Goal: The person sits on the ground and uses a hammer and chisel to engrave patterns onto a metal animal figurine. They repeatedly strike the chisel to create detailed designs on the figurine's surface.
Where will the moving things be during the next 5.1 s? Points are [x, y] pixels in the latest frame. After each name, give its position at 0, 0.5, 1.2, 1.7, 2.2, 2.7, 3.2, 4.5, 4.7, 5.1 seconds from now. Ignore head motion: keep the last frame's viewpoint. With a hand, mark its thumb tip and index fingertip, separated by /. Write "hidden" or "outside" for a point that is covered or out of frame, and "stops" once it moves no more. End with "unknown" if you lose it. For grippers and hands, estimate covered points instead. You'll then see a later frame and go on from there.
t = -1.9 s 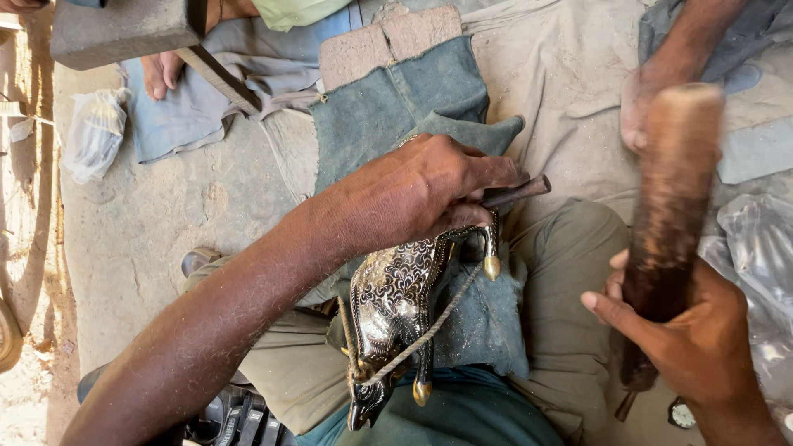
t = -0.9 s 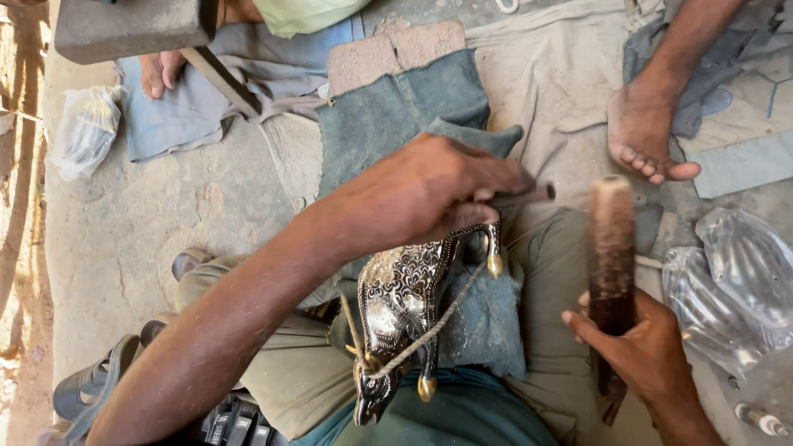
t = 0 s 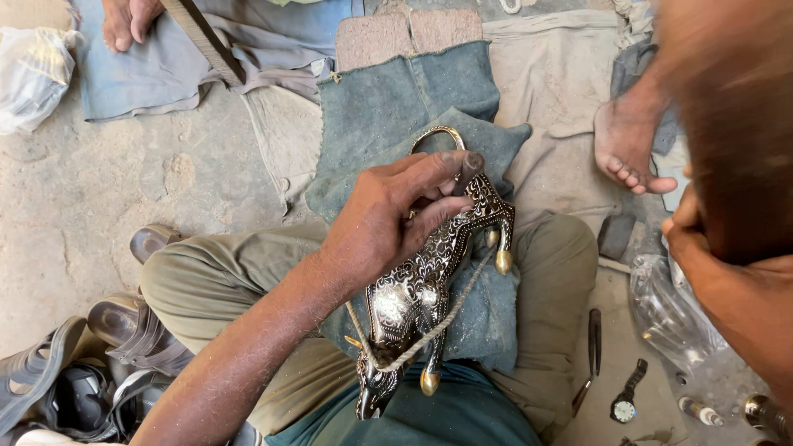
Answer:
wooden mallet stick: [737, 130] [642, 100] [670, 152] [603, 269] [687, 95] [596, 87] [585, 99] [611, 126] [616, 136] [765, 109]
dark metal chisel: [465, 176] [443, 181] [352, 136] [496, 127] [435, 131] [463, 132] [461, 131] [477, 132] [478, 137] [486, 134]
left hand: [467, 210]/[471, 159] [460, 207]/[446, 173] [381, 155]/[366, 131] [490, 163]/[498, 123] [463, 153]/[425, 144] [476, 156]/[460, 116] [474, 160]/[458, 121] [480, 166]/[481, 110] [481, 168]/[484, 112] [484, 167]/[492, 111]
right hand: [675, 230]/[682, 205] [670, 194]/[652, 142] [634, 251]/[651, 230] [553, 318]/[566, 291] [688, 206]/[694, 179] [689, 135]/[671, 101] [670, 145]/[682, 109] [697, 180]/[670, 141] [709, 193]/[688, 153] [710, 185]/[707, 144]

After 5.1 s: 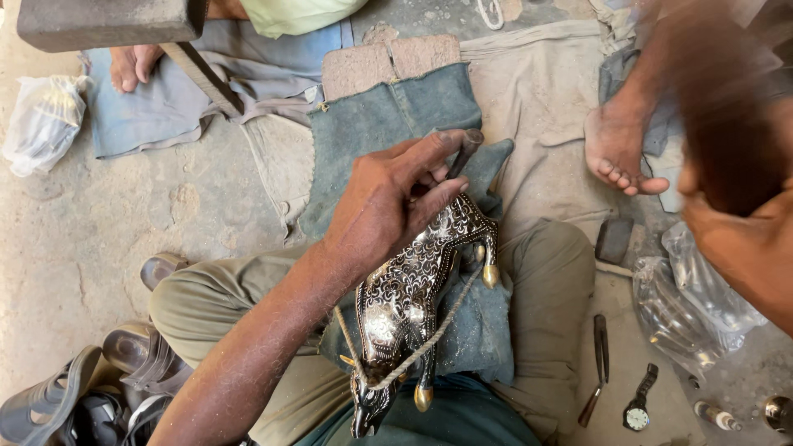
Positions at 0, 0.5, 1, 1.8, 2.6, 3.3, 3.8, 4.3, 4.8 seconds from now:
wooden mallet stick: [729, 118] [609, 103] [545, 131] [664, 96] [637, 111] [629, 131] [646, 135] [747, 70] [747, 54]
dark metal chisel: [462, 156] [416, 166] [425, 169] [421, 125] [485, 149] [485, 140] [484, 136] [483, 132] [479, 131]
left hand: [463, 188]/[465, 135] [441, 180]/[408, 185] [444, 182]/[420, 177] [439, 159]/[432, 123] [480, 182]/[499, 121] [473, 179]/[490, 123] [472, 176]/[491, 118] [472, 172]/[489, 113] [470, 173]/[487, 111]
right hand: [685, 192]/[677, 153] [697, 191]/[672, 137] [667, 155]/[632, 105] [621, 203]/[631, 173] [656, 204]/[659, 172] [689, 223]/[678, 183] [673, 207]/[662, 182] [672, 160]/[699, 108] [685, 138]/[706, 94]

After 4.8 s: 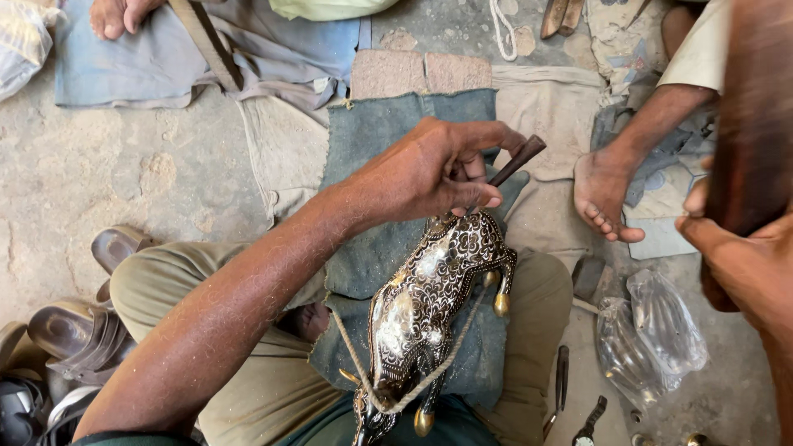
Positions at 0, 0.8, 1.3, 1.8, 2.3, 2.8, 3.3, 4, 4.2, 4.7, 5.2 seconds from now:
wooden mallet stick: [753, 142] [699, 144] [664, 157] [736, 185] [689, 201] [678, 158] [729, 192] [615, 222] [706, 298] [657, 193] [609, 225]
dark metal chisel: [513, 165] [509, 167] [501, 162] [523, 181] [505, 150] [490, 190] [508, 200] [505, 205] [488, 209] [480, 213] [481, 221]
left hand: [497, 204]/[522, 148] [496, 205]/[519, 152] [495, 200]/[499, 156] [499, 212]/[521, 165] [493, 194]/[503, 144] [481, 219]/[489, 182] [491, 230]/[515, 181] [492, 225]/[512, 184] [490, 237]/[499, 193] [479, 246]/[488, 192] [479, 247]/[483, 199]
right hand: [686, 204]/[712, 170] [674, 243]/[687, 203] [671, 244]/[686, 227] [660, 255]/[685, 222] [640, 268]/[652, 252] [640, 262]/[659, 240] [646, 252]/[663, 257] [640, 297]/[639, 268] [659, 287]/[688, 273] [685, 276]/[694, 243] [686, 289]/[679, 258]

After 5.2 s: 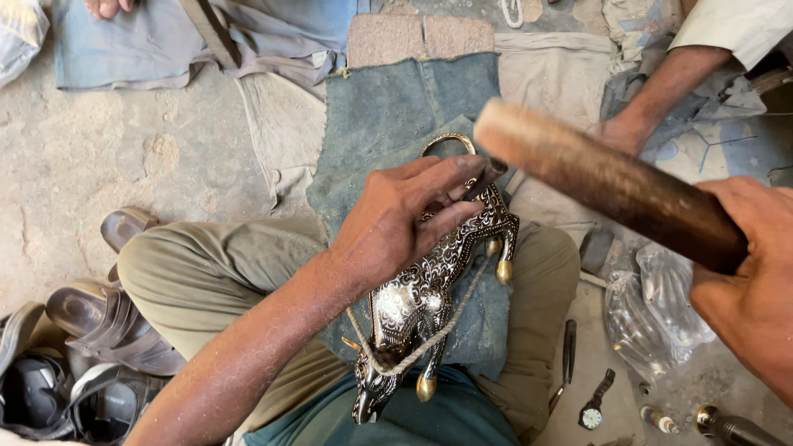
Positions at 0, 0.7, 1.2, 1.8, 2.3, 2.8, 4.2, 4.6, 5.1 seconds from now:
wooden mallet stick: [617, 188] [771, 130] [611, 180] [629, 167] [778, 187] [723, 176] [648, 280] [641, 298] [648, 304]
dark metal chisel: [481, 182] [482, 176] [481, 177] [473, 177] [472, 175] [460, 158] [519, 217] [522, 222] [523, 226]
left hand: [479, 209]/[483, 159] [480, 206]/[483, 153] [477, 206]/[482, 154] [475, 209]/[480, 155] [471, 206]/[473, 158] [466, 197]/[463, 144] [499, 239]/[545, 200] [498, 245]/[542, 207] [493, 246]/[549, 211]
right hand: [699, 251]/[691, 218] [695, 229]/[696, 215] [704, 247]/[702, 221] [692, 240]/[694, 206] [682, 206]/[707, 192] [626, 260]/[653, 225] [630, 363]/[667, 327] [623, 373]/[656, 331] [628, 375]/[663, 343]

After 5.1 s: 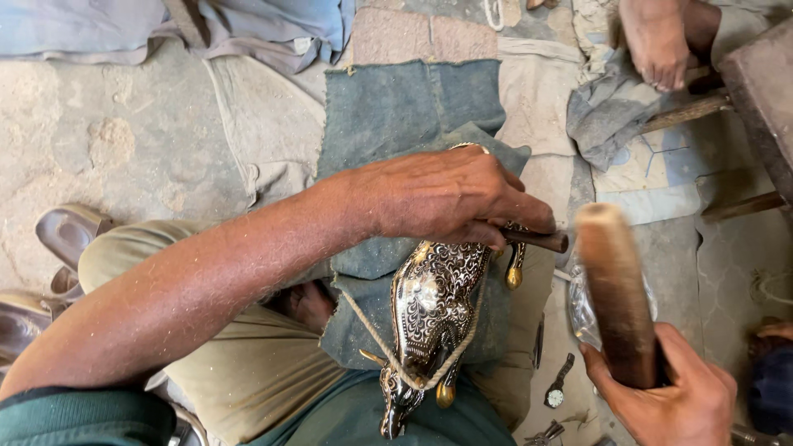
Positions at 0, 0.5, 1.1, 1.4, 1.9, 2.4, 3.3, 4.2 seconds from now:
wooden mallet stick: [617, 301] [665, 318] [701, 337] [705, 366] [707, 379] [633, 321] [683, 337] [694, 169]
dark metal chisel: [530, 238] [531, 242] [530, 244] [531, 245] [534, 245] [536, 236] [526, 240] [474, 202]
left hand: [501, 255]/[556, 225] [502, 258]/[554, 230] [499, 258]/[552, 232] [502, 259]/[556, 231] [502, 257]/[555, 231] [506, 255]/[562, 220] [501, 256]/[545, 229] [480, 226]/[475, 191]
right hand: [601, 364]/[629, 336] [601, 369]/[639, 333] [604, 352]/[632, 348] [600, 357]/[629, 348] [614, 355]/[631, 354] [573, 355]/[596, 338] [594, 336]/[607, 334] [662, 279]/[678, 220]

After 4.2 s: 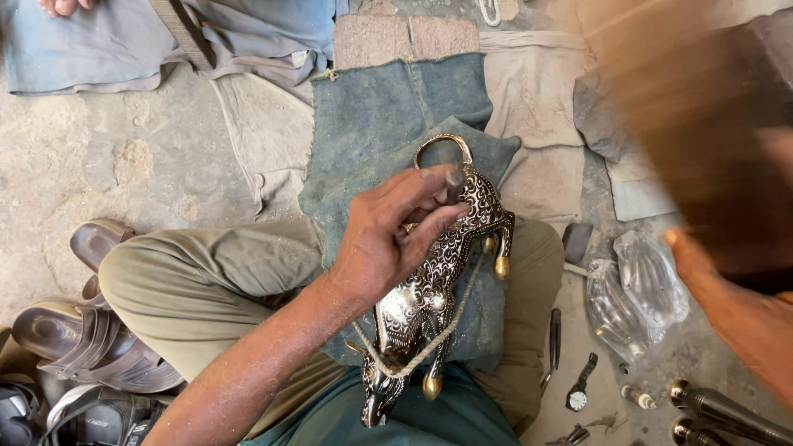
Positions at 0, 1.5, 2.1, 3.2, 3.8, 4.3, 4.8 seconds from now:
wooden mallet stick: [694, 142] [531, 299] [623, 216] [563, 213] [599, 206] [564, 235] [606, 236]
dark metal chisel: [452, 190] [378, 168] [488, 175] [510, 193] [511, 199] [512, 206] [513, 209]
left hand: [461, 214]/[452, 178] [397, 201]/[389, 187] [482, 208]/[480, 180] [502, 223]/[520, 179] [502, 228]/[519, 188] [499, 232]/[517, 195] [496, 232]/[524, 194]
right hand: [668, 263]/[681, 199] [506, 314]/[516, 303] [569, 294]/[583, 277] [596, 268]/[601, 240] [592, 270]/[603, 242] [590, 288]/[595, 258] [588, 290]/[608, 261]

